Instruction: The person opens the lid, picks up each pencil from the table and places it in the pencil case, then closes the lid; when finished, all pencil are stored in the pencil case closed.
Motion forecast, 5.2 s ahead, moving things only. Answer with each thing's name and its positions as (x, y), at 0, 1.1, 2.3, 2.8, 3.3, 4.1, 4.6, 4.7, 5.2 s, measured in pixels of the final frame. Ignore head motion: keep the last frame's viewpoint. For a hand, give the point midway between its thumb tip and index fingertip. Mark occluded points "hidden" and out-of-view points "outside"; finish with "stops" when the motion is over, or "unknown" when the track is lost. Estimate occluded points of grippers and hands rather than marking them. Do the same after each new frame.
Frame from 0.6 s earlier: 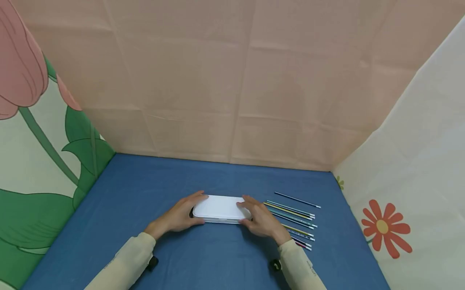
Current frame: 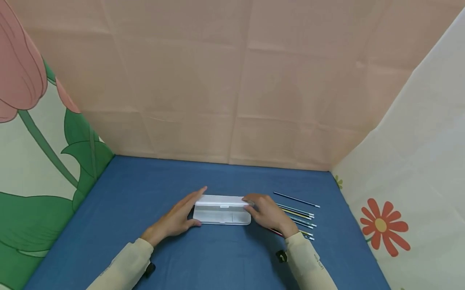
white pencil case: (222, 210) (223, 200) stops
right hand: (240, 204) (244, 191) (237, 210) (239, 208) (250, 208) (274, 225) (283, 237) (284, 239) (285, 241)

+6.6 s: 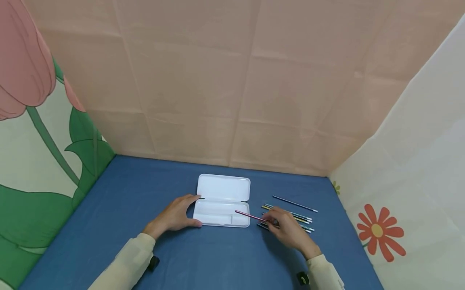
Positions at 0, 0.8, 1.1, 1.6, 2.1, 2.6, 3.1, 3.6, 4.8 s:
red pencil: (260, 219) (234, 208) (225, 208) (221, 209) stops
right hand: (261, 222) (235, 209) (228, 209) (223, 210) (222, 211) (221, 213) (222, 212) (236, 215) (282, 237)

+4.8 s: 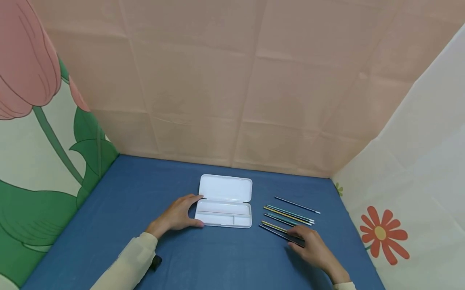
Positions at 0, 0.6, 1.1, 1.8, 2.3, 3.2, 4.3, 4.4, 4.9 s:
dark blue pencil: (283, 237) (285, 238) (285, 240) (284, 231) (276, 222) (247, 209) (226, 209) (224, 209) (222, 211)
right hand: (283, 238) (288, 244) (289, 244) (288, 238) (280, 226) (254, 212) (231, 209) stops

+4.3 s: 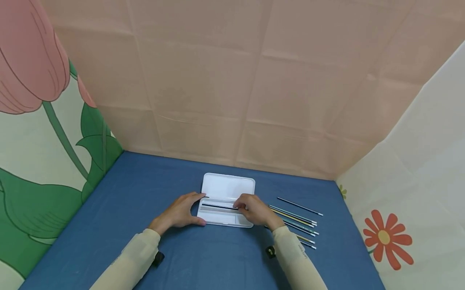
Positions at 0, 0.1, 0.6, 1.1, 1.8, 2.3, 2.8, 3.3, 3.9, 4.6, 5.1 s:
dark blue pencil: (306, 244) (306, 244) (306, 244) (306, 244) (306, 244) (306, 244) (306, 244) (306, 244) (306, 244) (288, 239) (289, 242)
right hand: (233, 209) (233, 209) (231, 209) (231, 209) (234, 209) (245, 213) (262, 220) (281, 230) (292, 239) (291, 242) (292, 243)

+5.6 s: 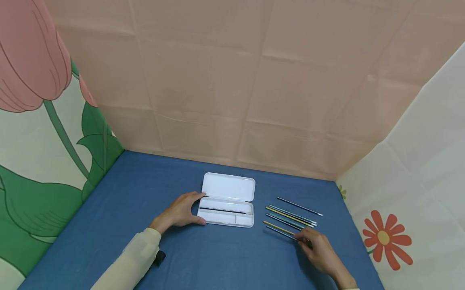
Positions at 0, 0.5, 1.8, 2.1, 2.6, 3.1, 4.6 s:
dark blue pencil: (291, 238) (284, 228) (233, 206) (227, 207) stops
right hand: (292, 241) (283, 231) (234, 208) (228, 207) (226, 209) (226, 208) (246, 215)

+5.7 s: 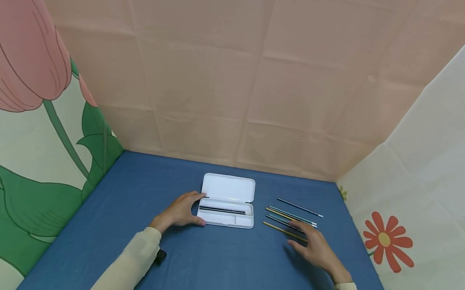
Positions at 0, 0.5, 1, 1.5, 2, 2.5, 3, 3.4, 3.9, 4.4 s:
yellow pencil: (288, 234) (288, 234) (288, 234) (290, 239) (289, 239) (285, 233) (271, 223) (260, 217) (242, 210) (232, 206)
right hand: (285, 231) (293, 237) (294, 241) (296, 244) (296, 243) (290, 237) (280, 228) (267, 220) (252, 214) (240, 209)

